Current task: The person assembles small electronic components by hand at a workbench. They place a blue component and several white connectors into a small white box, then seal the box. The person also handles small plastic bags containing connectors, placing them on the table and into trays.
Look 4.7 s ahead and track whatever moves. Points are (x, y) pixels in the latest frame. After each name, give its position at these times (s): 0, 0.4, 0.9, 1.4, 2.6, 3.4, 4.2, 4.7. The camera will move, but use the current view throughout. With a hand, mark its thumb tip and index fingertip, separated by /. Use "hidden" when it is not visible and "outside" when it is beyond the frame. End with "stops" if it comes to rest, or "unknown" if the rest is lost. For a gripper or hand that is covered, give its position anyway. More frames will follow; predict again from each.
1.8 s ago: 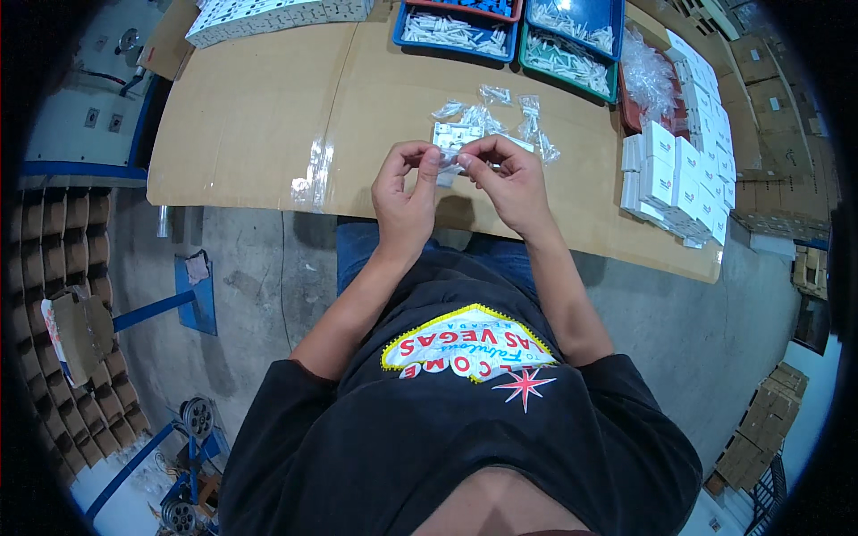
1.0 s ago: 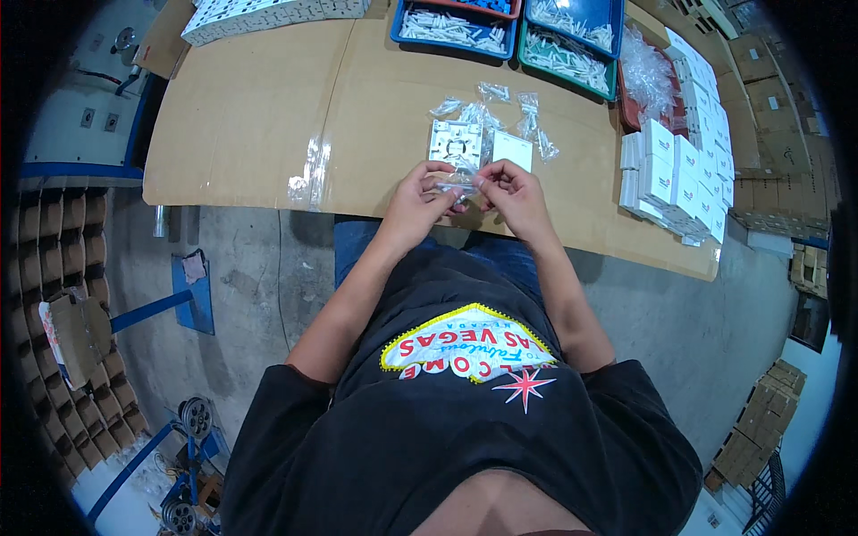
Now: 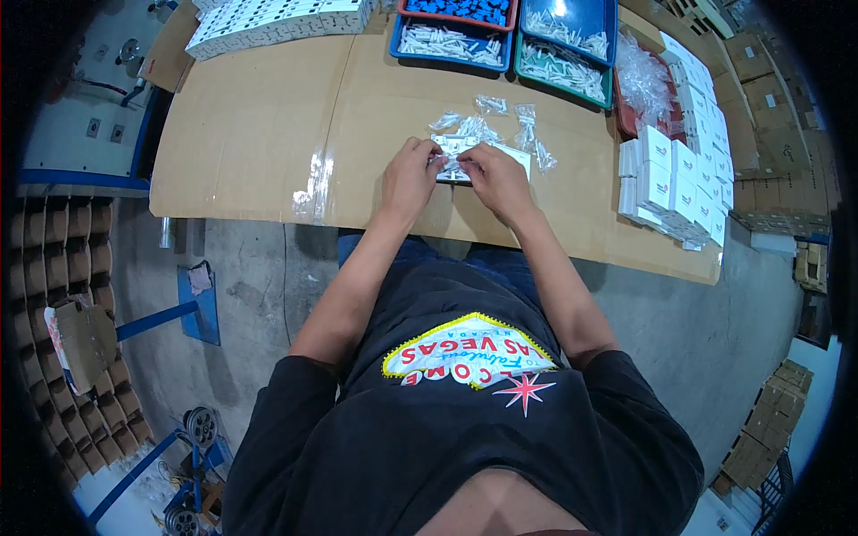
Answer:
white plastic box base: (456, 157) (456, 157) (456, 157) (455, 154) (448, 157) (414, 174) (419, 170) (438, 183)
small blue component: hidden hidden hidden hidden hidden hidden (510, 11) (485, 140)
small clear bag of connectors: (452, 163) (453, 161) (455, 161) (456, 160) (453, 163) (416, 194) (418, 186) (441, 187)
left hand: (442, 160)/(436, 152) (445, 164)/(444, 155) (442, 159)/(442, 152) (443, 158)/(435, 152) (437, 158)/(447, 145) (386, 159)/(432, 158) (386, 152)/(431, 148) (400, 152)/(452, 144)
right hand: (466, 168)/(464, 163) (469, 164)/(466, 159) (472, 165)/(468, 160) (472, 159)/(474, 150) (468, 155)/(477, 143) outside (512, 6)/(510, 3) (501, 147)/(490, 132)

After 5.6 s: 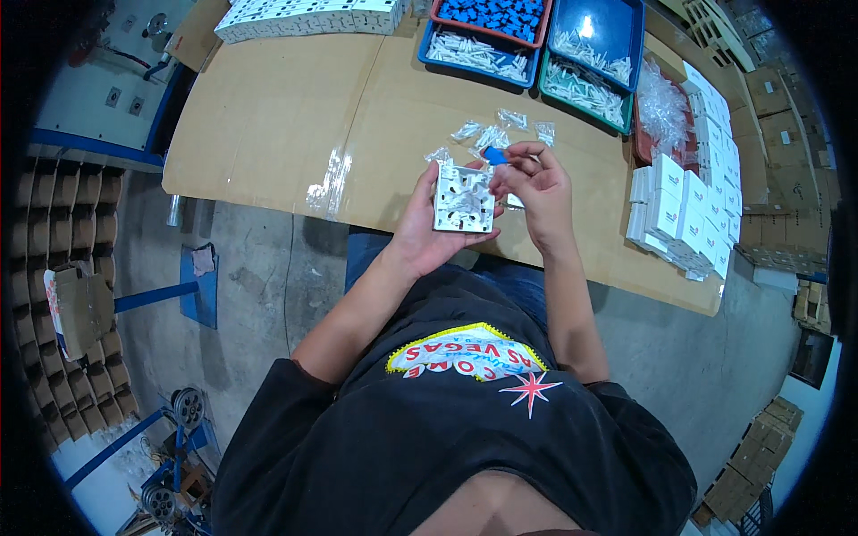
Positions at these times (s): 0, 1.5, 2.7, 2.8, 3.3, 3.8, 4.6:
white plastic box base: (464, 198) (450, 206) (456, 196) (455, 196) (463, 204) (444, 202) (440, 203)
white square box lid: (515, 200) (515, 200) (566, 167) (556, 170) (504, 184) (466, 201) (463, 201)
small blue component: (495, 157) (440, 182) (436, 172) (434, 172) (450, 178) hidden hidden
left hand: (431, 163)/(481, 166) (424, 170)/(472, 173) (423, 166)/(467, 155) (423, 166)/(467, 155) (432, 173)/(473, 164) (437, 177)/(474, 177) (433, 176)/(471, 174)
right hand: (502, 169)/(505, 155) (461, 206)/(461, 176) (585, 166)/(560, 140) (581, 165)/(549, 139) (490, 212)/(500, 159) (453, 234)/(453, 184) (449, 243)/(448, 187)

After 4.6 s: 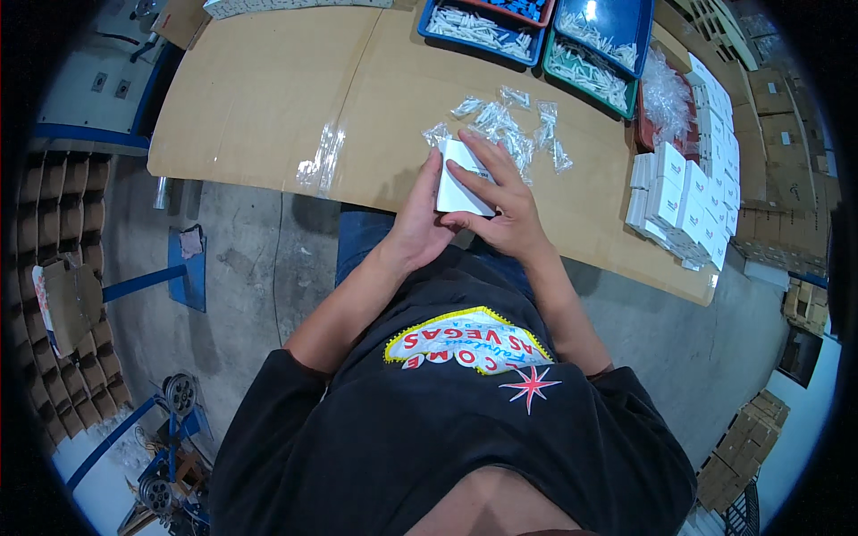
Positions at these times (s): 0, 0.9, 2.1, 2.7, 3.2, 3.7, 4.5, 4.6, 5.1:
white plastic box base: (440, 181) (504, 170) (498, 168) (493, 124) outside outside outside outside hidden
white square box lid: (465, 180) (502, 189) (498, 192) (489, 132) hidden hidden hidden hidden hidden
left hand: (433, 153)/(472, 152) (507, 193)/(499, 162) (493, 179)/(494, 170) (438, 156)/(463, 134) (303, 122)/(298, 104) (302, 130)/(299, 110) (305, 131)/(301, 111) (304, 131)/(301, 111) (295, 128)/(295, 109)
right hand: (448, 223)/(449, 165) (568, 135)/(522, 153) (549, 137)/(518, 162) (500, 147)/(510, 135) outside outside outside outside outside

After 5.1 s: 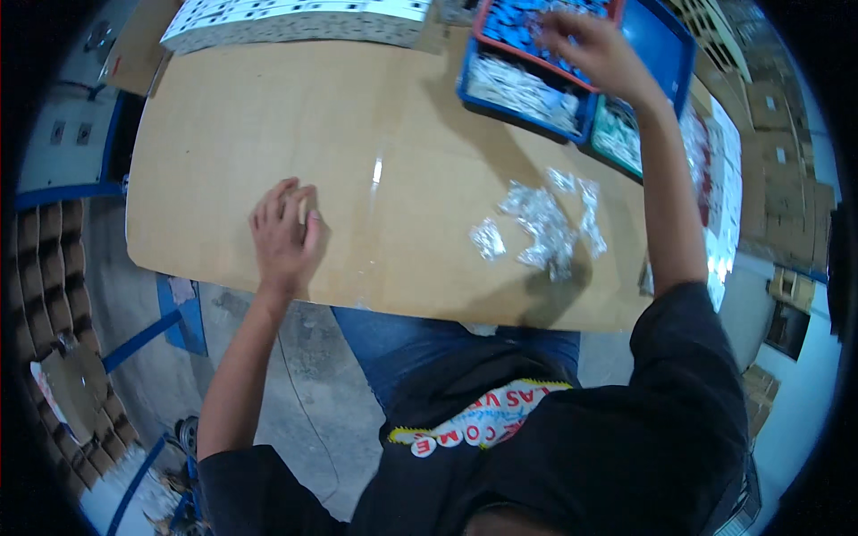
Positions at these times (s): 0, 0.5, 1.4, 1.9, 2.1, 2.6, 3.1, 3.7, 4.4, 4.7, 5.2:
small clear bag of connectors: (595, 241) (591, 239) (605, 249) (616, 238) (640, 224) (632, 144) (640, 120) (709, 164) hidden hidden hidden
small clear bag of connectors: (487, 240) (487, 240) (477, 231) (476, 235) (478, 235) (482, 236) (483, 238) (476, 233) (532, 271) (579, 223) (627, 150)
left hand: (312, 214)/(308, 188) (321, 205)/(316, 179) (467, 232)/(458, 213) (462, 239)/(456, 223) (462, 237)/(457, 224) (466, 236)/(460, 226) (467, 236)/(461, 226) (463, 234)/(456, 224) (526, 265)/(522, 242) (467, 235)/(462, 219) (471, 236)/(467, 220)
right hand: (541, 38)/(534, 25) (583, 252)/(592, 241) (612, 244)/(606, 235) (624, 239)/(619, 226) (648, 215)/(642, 210) (621, 125)/(623, 130) (638, 121)/(646, 124) (697, 159)/(699, 159) (544, 252)/(527, 240) (595, 212)/(579, 200) (629, 135)/(625, 139)

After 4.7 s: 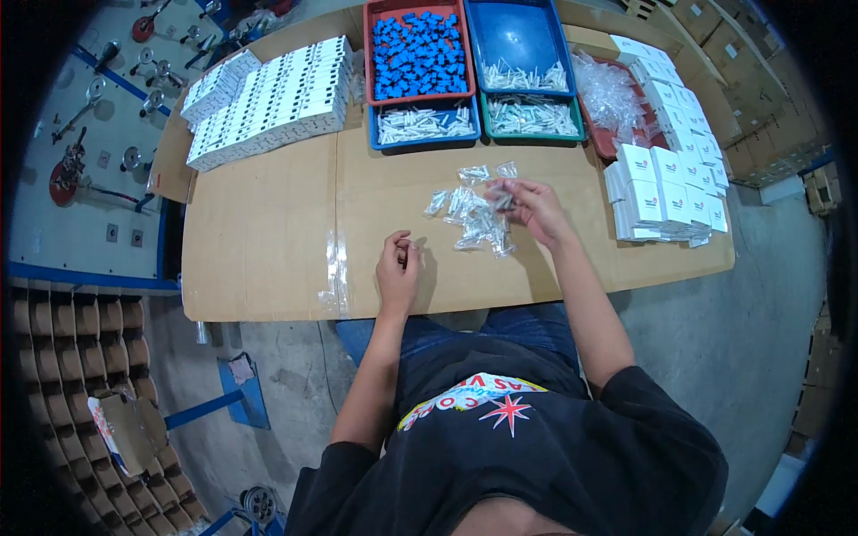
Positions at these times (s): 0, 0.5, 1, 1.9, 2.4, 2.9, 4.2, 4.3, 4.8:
small clear bag of connectors: (501, 198) (541, 122) (546, 97) (646, 101) hidden hidden hidden hidden hidden
small clear bag of connectors: (512, 194) (512, 194) (512, 194) (512, 194) (515, 197) (552, 165) (547, 123) (546, 116) (542, 96)
right hand: (510, 181)/(496, 181) (531, 109)/(536, 115) (543, 98)/(540, 98) (641, 85)/(645, 90) (516, 207)/(506, 190) (556, 159)/(545, 154) (536, 106)/(540, 110) (530, 102)/(537, 108) (542, 93)/(552, 99)

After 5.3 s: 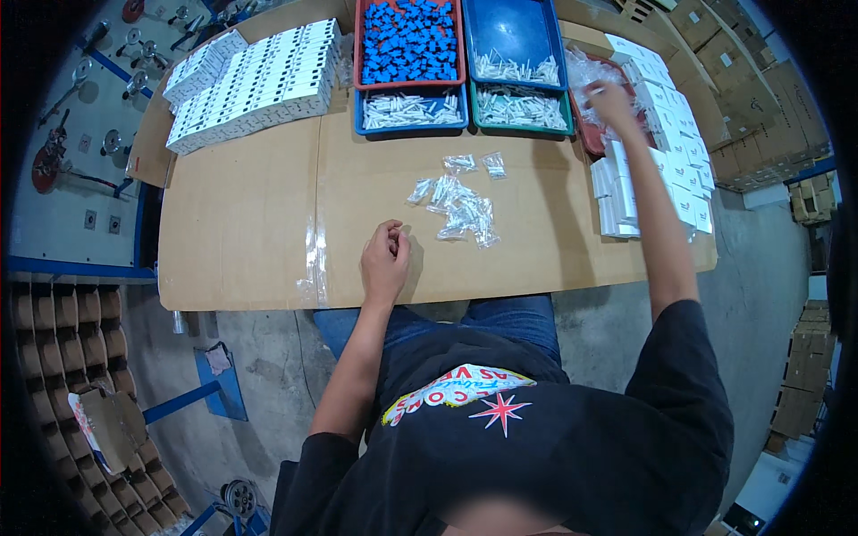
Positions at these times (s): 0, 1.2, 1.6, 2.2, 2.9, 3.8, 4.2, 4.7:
small clear bag of connectors: (493, 165) (540, 128) (533, 90) (620, 73) hidden hidden hidden hidden
small clear bag of connectors: (459, 163) (459, 163) (459, 163) (459, 163) (455, 160) (539, 160) (540, 111) (539, 93)
right hand: (578, 92)/(583, 93) (530, 112)/(536, 121) (527, 97)/(533, 94) (612, 73)/(617, 77) (458, 161)/(451, 151) (546, 144)/(538, 141) (523, 87)/(526, 98) (535, 99)/(542, 97)

